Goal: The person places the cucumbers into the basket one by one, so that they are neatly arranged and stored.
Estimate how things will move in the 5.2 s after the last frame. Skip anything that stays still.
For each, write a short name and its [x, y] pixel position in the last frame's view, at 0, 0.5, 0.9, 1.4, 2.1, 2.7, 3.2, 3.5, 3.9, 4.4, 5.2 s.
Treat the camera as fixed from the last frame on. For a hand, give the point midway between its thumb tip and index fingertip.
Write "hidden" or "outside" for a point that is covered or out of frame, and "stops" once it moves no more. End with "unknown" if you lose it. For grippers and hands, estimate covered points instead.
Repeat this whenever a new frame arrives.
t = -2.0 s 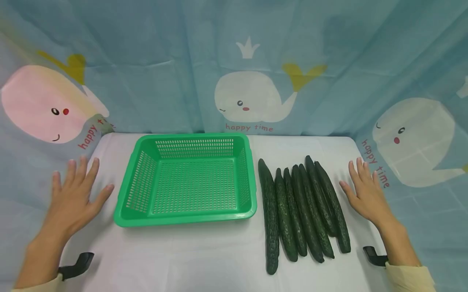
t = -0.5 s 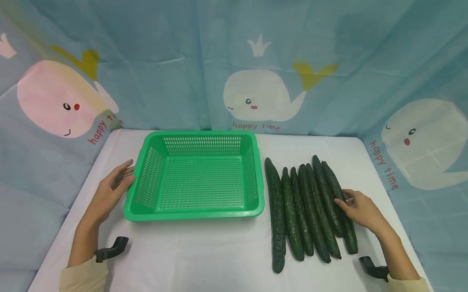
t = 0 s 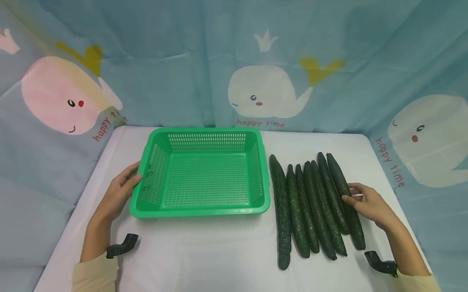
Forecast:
dark green cucumber: [347, 200] [336, 179] [314, 166] [284, 162] [236, 160] [201, 165] [200, 175] [206, 203] stops
right hand: [344, 191] [331, 174] [310, 167] [277, 164] [233, 163] [201, 167] [197, 177] [200, 177] [211, 176] [230, 170] [272, 164]

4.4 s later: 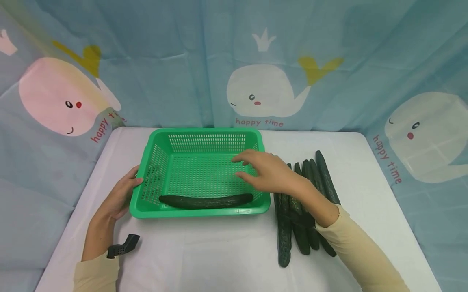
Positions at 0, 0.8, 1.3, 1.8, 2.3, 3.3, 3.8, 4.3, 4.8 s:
dark green cucumber: [328, 184] [328, 184] [328, 184] [328, 184] [328, 184] [331, 191] [331, 192] [330, 183] [316, 175]
right hand: [230, 170] [271, 163] [299, 162] [322, 169] [326, 178] [327, 186] [330, 187] [328, 180] [315, 173]

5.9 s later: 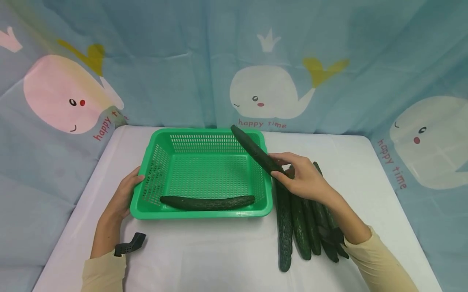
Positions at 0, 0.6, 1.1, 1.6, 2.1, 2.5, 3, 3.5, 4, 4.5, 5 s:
dark green cucumber: [271, 165] [237, 163] [209, 166] [203, 172] [210, 188] stops
right hand: [266, 166] [239, 164] [213, 168] [204, 173] [202, 173] [210, 173] [233, 171] [265, 169] [285, 173] [300, 180] [316, 189]

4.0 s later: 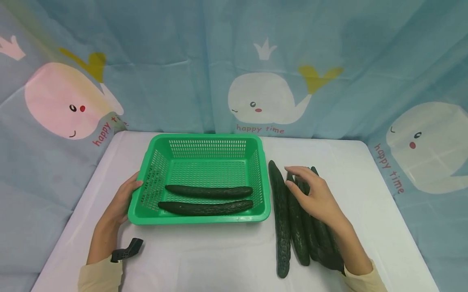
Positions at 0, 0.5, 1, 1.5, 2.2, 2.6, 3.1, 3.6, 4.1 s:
dark green cucumber: [333, 238] [333, 238] [333, 238] [333, 238] [325, 215] [327, 218] [329, 218] stops
right hand: [283, 177] [299, 184] [315, 193] [323, 200] [323, 208] stops

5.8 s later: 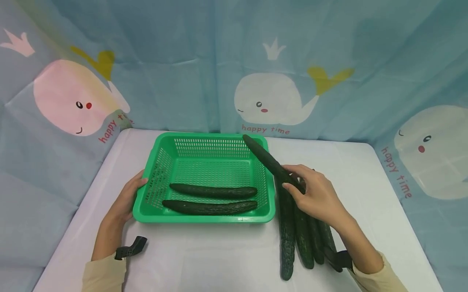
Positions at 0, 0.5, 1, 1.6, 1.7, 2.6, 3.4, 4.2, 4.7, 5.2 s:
dark green cucumber: [283, 175] [252, 172] [221, 176] [215, 191] [215, 186] stops
right hand: [280, 178] [252, 175] [223, 179] [209, 181] [213, 181] [249, 180] [276, 184] [301, 191] [311, 205] [317, 207]

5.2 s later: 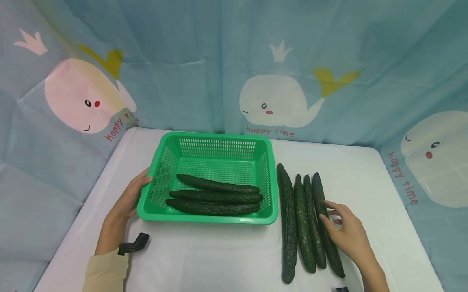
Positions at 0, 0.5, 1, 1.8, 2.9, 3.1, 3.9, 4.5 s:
dark green cucumber: [325, 225] [325, 226] [325, 226] [328, 227] [332, 225] [332, 225] [334, 210] [318, 196]
right hand: [320, 211] [319, 212] [320, 213] [325, 217] [326, 213] [327, 214] [329, 203] [313, 191]

